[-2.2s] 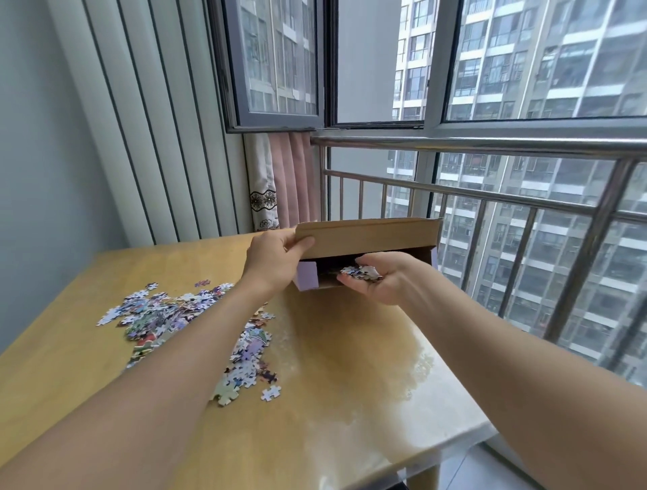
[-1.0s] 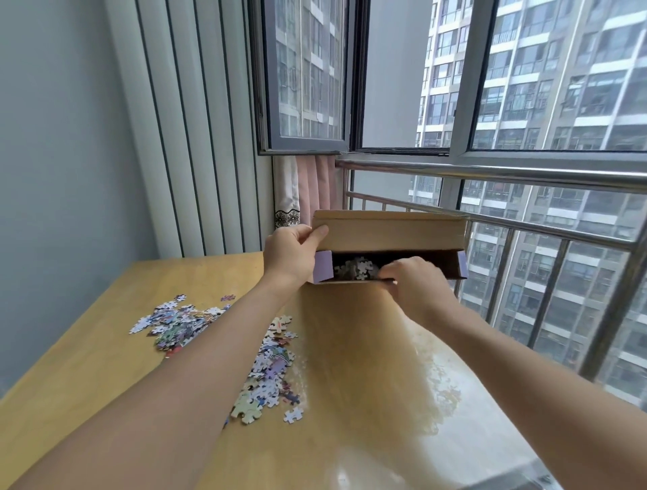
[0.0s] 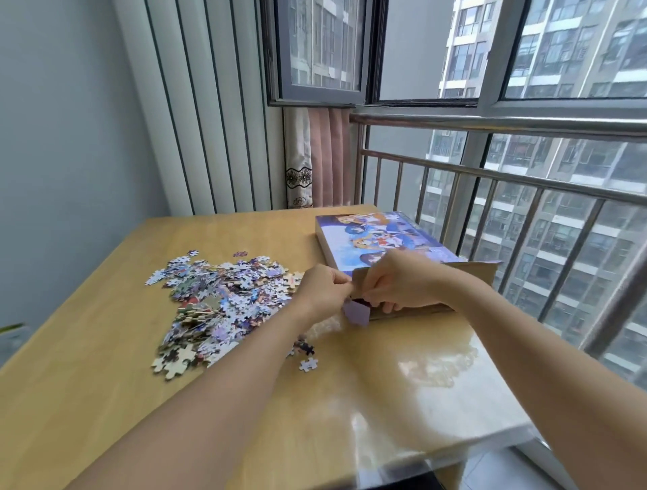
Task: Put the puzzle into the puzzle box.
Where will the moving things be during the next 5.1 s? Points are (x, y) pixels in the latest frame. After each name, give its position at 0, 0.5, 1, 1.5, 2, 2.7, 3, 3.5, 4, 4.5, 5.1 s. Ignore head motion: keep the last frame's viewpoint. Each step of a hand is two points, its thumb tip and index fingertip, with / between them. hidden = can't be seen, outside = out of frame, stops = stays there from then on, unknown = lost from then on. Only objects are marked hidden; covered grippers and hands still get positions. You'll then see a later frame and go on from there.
purple illustrated puzzle box: (389, 253) (400, 261) (400, 261) (400, 261) (400, 261) (400, 261) (400, 261) (395, 250) (394, 249) (397, 250) (408, 236)
pile of loose puzzle pieces: (227, 308) (227, 308) (215, 320) (217, 322) (226, 308) stops
handful of puzzle pieces: hidden hidden hidden (249, 308) (253, 288) (264, 266) (309, 245) (332, 245) (384, 291) (391, 274) (382, 249)
left hand: (356, 284)/(353, 299) (217, 289)/(207, 289) (203, 291)/(188, 310) (216, 314)/(215, 302) (210, 301)/(207, 300) (220, 297)/(219, 288) (315, 322)/(311, 273) (330, 276)/(340, 263) (343, 234)/(340, 230) (346, 230)/(344, 227) (356, 219)/(360, 214)
right hand: (370, 296)/(369, 305) (254, 291)/(256, 270) (223, 346)/(260, 293) (255, 333)/(253, 299) (251, 300)/(260, 286) (251, 273)/(264, 260) (299, 250)/(302, 248) (325, 253)/(321, 246) (377, 298)/(374, 297) (382, 275)/(378, 276) (392, 250)/(387, 236)

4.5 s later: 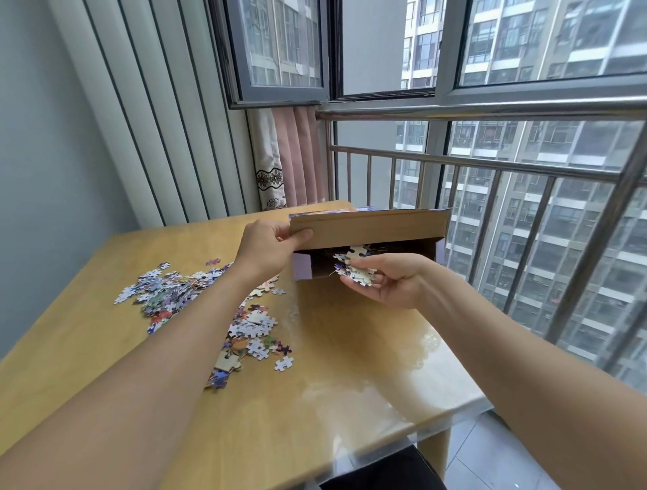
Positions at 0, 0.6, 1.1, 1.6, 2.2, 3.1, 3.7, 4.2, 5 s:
purple illustrated puzzle box: (370, 243) (378, 228) (377, 204) (372, 184) (375, 208) (357, 258) stops
pile of loose puzzle pieces: (194, 313) (194, 313) (194, 313) (194, 313) (194, 313) (194, 313) (194, 313) (194, 313) (171, 332)
handful of puzzle pieces: (356, 268) (347, 245) hidden hidden hidden hidden hidden hidden hidden
left hand: (309, 230)/(308, 226) (317, 218)/(320, 212) (312, 184)/(314, 198) (299, 158)/(304, 174) (304, 199)/(305, 218) (261, 295)/(260, 280) (164, 293)/(168, 290) (115, 286)/(123, 281) (147, 290)/(145, 287)
right hand: (347, 270)/(345, 271) (356, 244)/(350, 231) (355, 240)/(346, 237) (352, 201)/(341, 204) (351, 239)/(343, 237) (230, 270)/(238, 257) (210, 256)/(219, 269) (178, 261)/(197, 268) (145, 303)/(161, 302)

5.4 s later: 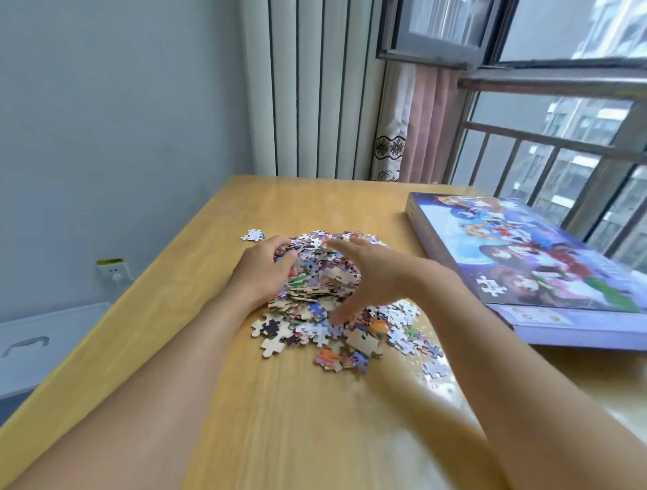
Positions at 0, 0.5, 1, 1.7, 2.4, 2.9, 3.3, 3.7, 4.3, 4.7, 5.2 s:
purple illustrated puzzle box: (511, 258) (511, 258) (511, 258) (511, 258) (511, 258) (511, 258) (511, 258) (511, 258) (511, 258) (511, 258) (512, 241)
handful of puzzle pieces: hidden (329, 267) (346, 257) (377, 229) (381, 267) (411, 278) (400, 283) (394, 286) (416, 283) (450, 260) (539, 250)
left hand: (294, 249)/(291, 239) (308, 247)/(306, 238) (313, 249)/(311, 237) (310, 239)/(310, 232) (318, 244)/(321, 236) (414, 299)/(395, 253) (386, 275)/(380, 281) (371, 253)/(371, 259) (376, 262)/(378, 261) (411, 300)/(410, 269) (506, 257)/(495, 274)
right hand: (331, 325)/(324, 239) (331, 294)/(327, 241) (349, 261)/(335, 247) (378, 229)/(373, 230) (367, 242)/(364, 249) (426, 249)/(390, 273) (408, 242)/(374, 267) (380, 275)/(375, 273) (405, 263)/(407, 268) (437, 258)/(433, 248) (529, 245)/(503, 239)

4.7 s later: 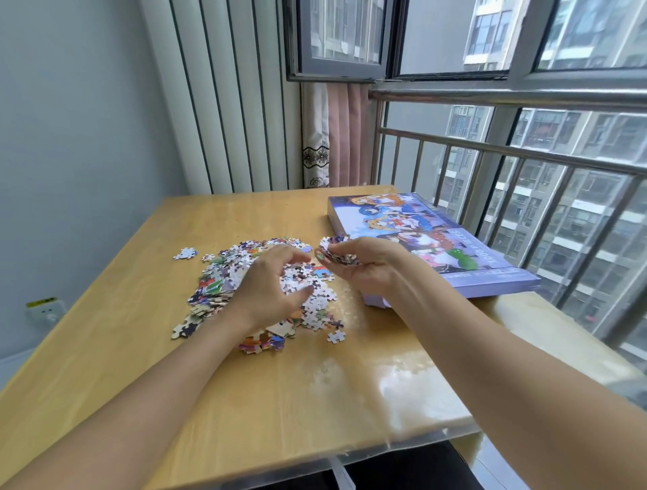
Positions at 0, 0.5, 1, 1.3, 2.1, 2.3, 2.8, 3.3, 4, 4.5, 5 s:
purple illustrated puzzle box: (409, 240) (410, 228) (424, 213) (430, 199) (435, 170) (435, 166) (408, 231) (413, 239) stops
handful of puzzle pieces: (337, 251) (385, 235) (431, 234) (409, 213) (430, 183) hidden hidden hidden hidden hidden hidden
left hand: (313, 286)/(310, 262) (380, 242)/(377, 257) (387, 190)/(383, 192) (391, 174)/(393, 179) (381, 141)/(386, 160) (379, 133)/(382, 159) (392, 234)/(372, 255) (256, 256)/(249, 246) (212, 250)/(216, 250) (230, 254)/(233, 254) (229, 249)/(234, 249)
right hand: (327, 251)/(323, 243) (375, 233)/(364, 230) (423, 227)/(418, 225) (471, 171)/(438, 181) (445, 203)/(436, 205) (441, 189)/(436, 194) (394, 257)/(399, 258) (291, 283)/(318, 273) (229, 269)/(250, 253) (233, 291)/(238, 253) (235, 294)/(238, 254)

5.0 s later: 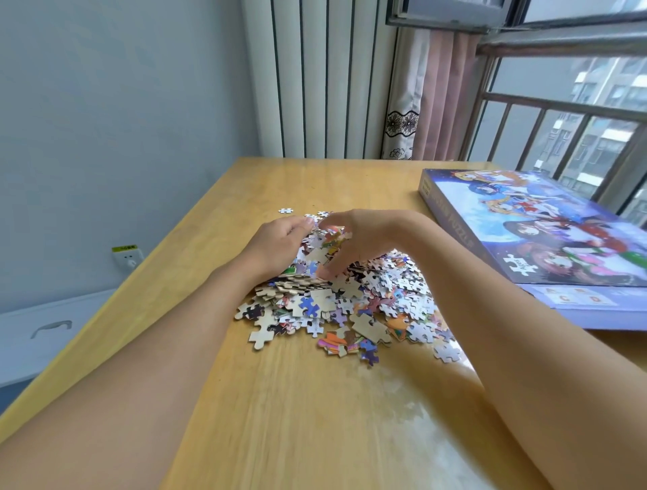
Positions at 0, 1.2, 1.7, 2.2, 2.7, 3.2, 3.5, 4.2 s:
purple illustrated puzzle box: (528, 232) (528, 232) (528, 232) (528, 232) (528, 232) (520, 229) (524, 217) (548, 186)
pile of loose puzzle pieces: (334, 283) (357, 281) stops
handful of puzzle pieces: (334, 248) (356, 214) (394, 226) (446, 225) (527, 221) (563, 203) (597, 204) (591, 189)
left hand: (311, 218)/(313, 218) (313, 203)/(322, 211) (348, 220)/(353, 213) (390, 255)/(406, 218) (510, 277)/(493, 226) (562, 270)/(555, 273) (517, 197)/(512, 200) (561, 134)/(556, 135)
right hand: (317, 273)/(319, 225) (350, 213)/(357, 210) (385, 226)/(386, 225) (434, 223)/(425, 226) (517, 215)/(496, 220) (554, 193)/(528, 197) (597, 199)/(562, 200) (610, 189)/(579, 182)

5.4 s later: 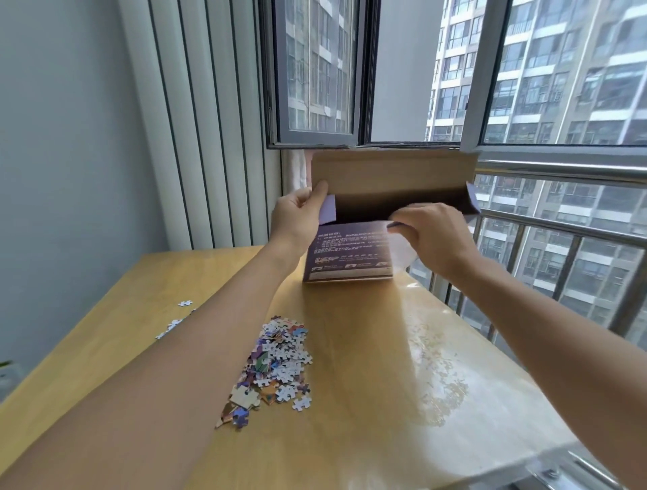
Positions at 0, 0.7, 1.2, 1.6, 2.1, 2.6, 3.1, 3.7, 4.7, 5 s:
purple illustrated puzzle box: (384, 212) (381, 291) (387, 291) stops
pile of loose puzzle pieces: (258, 366) (258, 366) (258, 366) (258, 366) (215, 364) (210, 368) (213, 372) (222, 375) (222, 384) (222, 387)
handful of puzzle pieces: hidden hidden hidden hidden hidden hidden hidden (227, 349) (215, 346) (212, 344)
left hand: (322, 178)/(327, 202) (351, 295)/(340, 320) (231, 315)/(235, 309) (189, 318)/(189, 316) (160, 312)/(172, 306) (154, 308)/(161, 303) (195, 312)/(208, 320) (219, 372)/(223, 332) (213, 356)/(213, 329) (209, 355)/(210, 323)
right hand: (392, 224)/(392, 229) (378, 330)/(383, 337) (282, 318)/(281, 306) (247, 319)/(262, 328) (204, 300)/(214, 309) (164, 312)/(179, 315) (206, 322)/(208, 305) (239, 365)/(246, 325) (221, 366)/(212, 321) (212, 362)/(211, 331)

